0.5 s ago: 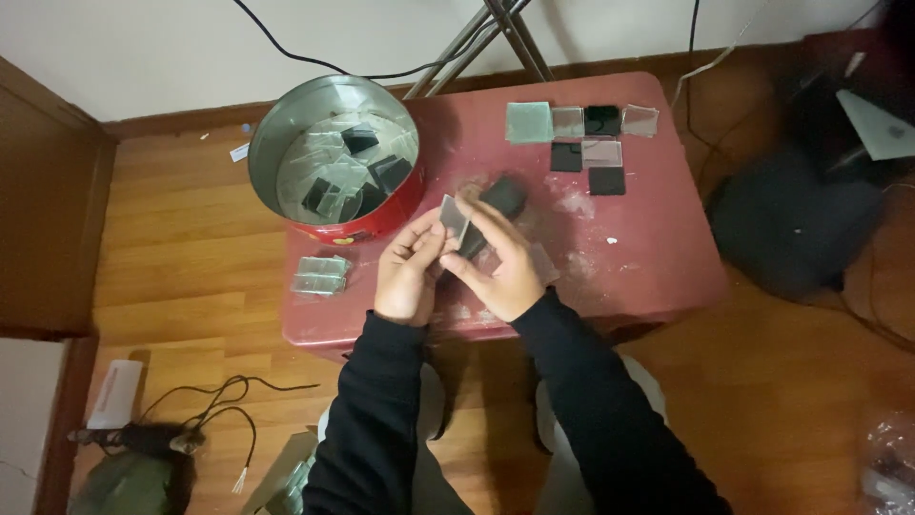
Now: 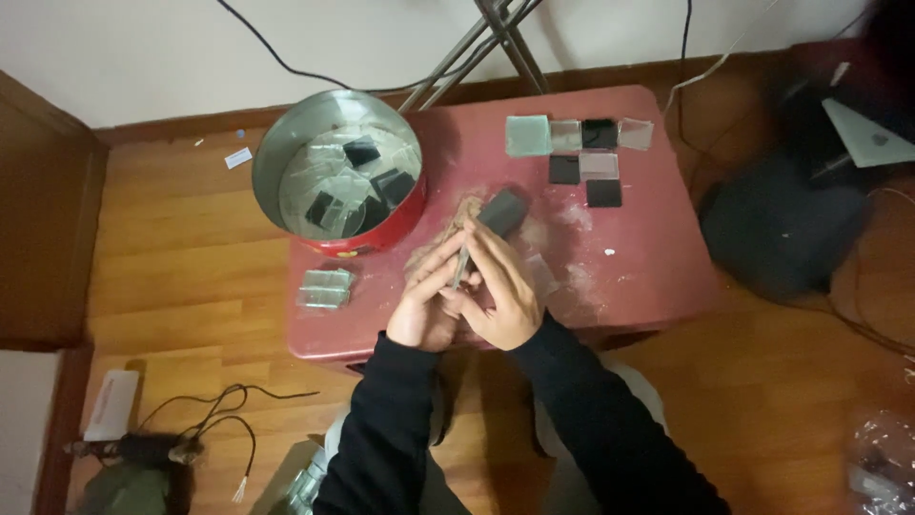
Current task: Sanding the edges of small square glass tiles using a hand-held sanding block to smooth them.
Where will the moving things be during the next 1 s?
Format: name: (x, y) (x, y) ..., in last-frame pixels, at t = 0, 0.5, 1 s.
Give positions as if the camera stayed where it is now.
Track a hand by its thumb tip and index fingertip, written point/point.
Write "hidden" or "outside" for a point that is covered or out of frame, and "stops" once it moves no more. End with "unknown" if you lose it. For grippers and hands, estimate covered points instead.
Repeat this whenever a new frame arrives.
right hand: (437, 286)/(464, 232) (443, 269)/(466, 222) (460, 277)/(475, 229)

